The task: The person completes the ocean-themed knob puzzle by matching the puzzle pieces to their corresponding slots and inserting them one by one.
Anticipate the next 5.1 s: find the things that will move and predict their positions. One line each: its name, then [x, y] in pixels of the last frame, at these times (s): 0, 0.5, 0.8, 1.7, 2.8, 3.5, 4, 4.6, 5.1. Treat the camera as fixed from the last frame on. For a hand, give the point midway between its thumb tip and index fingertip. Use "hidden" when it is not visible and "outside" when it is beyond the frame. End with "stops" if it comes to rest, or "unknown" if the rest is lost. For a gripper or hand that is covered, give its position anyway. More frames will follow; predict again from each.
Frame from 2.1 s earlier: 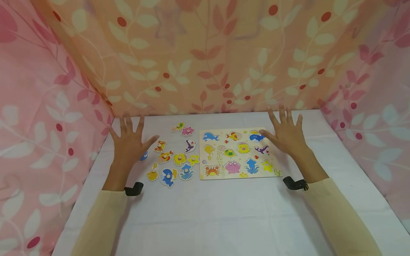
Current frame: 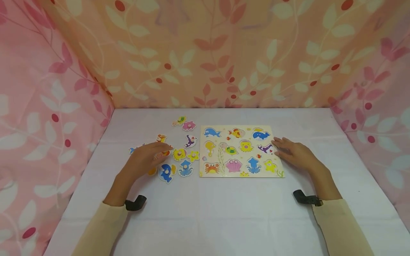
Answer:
left hand: [168, 155] [176, 153] [177, 153] [175, 153] [179, 156] [181, 153] [180, 153] [180, 150] [185, 152]

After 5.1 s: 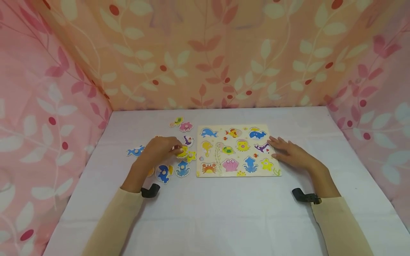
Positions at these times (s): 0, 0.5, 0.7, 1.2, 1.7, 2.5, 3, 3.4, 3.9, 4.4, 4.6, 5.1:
round yellow pufferfish puzzle piece: [182, 152] [188, 150] [193, 149] [202, 149] [210, 147] [225, 145] [232, 145] [238, 144] [244, 143] stops
left hand: [181, 152] [188, 150] [192, 150] [201, 149] [209, 148] [225, 144] [233, 144] [238, 143] [244, 141] stops

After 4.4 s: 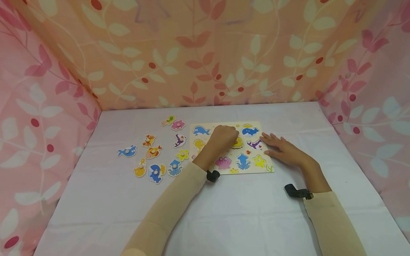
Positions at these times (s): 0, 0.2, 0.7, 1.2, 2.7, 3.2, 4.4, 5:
left hand: [237, 140] [237, 140] [236, 141] [235, 142] [208, 139] [191, 131] [180, 136] [180, 139]

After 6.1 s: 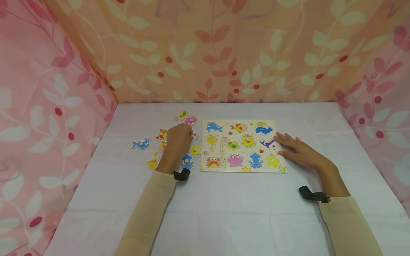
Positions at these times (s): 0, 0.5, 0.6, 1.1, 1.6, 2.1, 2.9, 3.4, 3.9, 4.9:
purple shark puzzle piece: [193, 135] [193, 135] [193, 135] [193, 135] [195, 136] [195, 135] [201, 131] [222, 132] [240, 134] [262, 142]
left hand: [192, 137] [191, 135] [191, 136] [191, 137] [192, 138] [193, 137] [199, 133] [220, 135] [239, 138] [262, 142]

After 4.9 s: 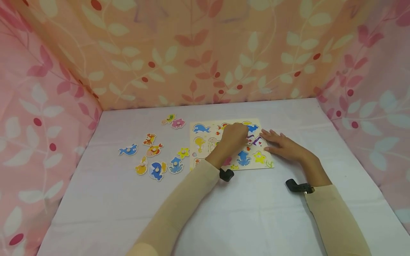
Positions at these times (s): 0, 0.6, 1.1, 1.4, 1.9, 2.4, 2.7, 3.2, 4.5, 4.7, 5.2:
purple shark puzzle piece: [248, 139] [253, 141] [256, 141] [256, 141] [257, 141] [257, 140] [258, 140] [257, 141] stops
left hand: [248, 139] [251, 142] [255, 140] [256, 140] [256, 140] [257, 141] [258, 141] [258, 139] [258, 140] [258, 140] [253, 135]

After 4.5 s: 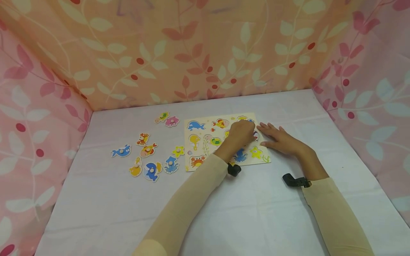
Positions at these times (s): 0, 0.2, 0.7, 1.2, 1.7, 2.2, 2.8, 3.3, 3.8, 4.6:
left hand: [254, 135] [254, 135] [248, 131] [233, 132] [207, 132] [172, 132] [134, 131] [137, 138] stops

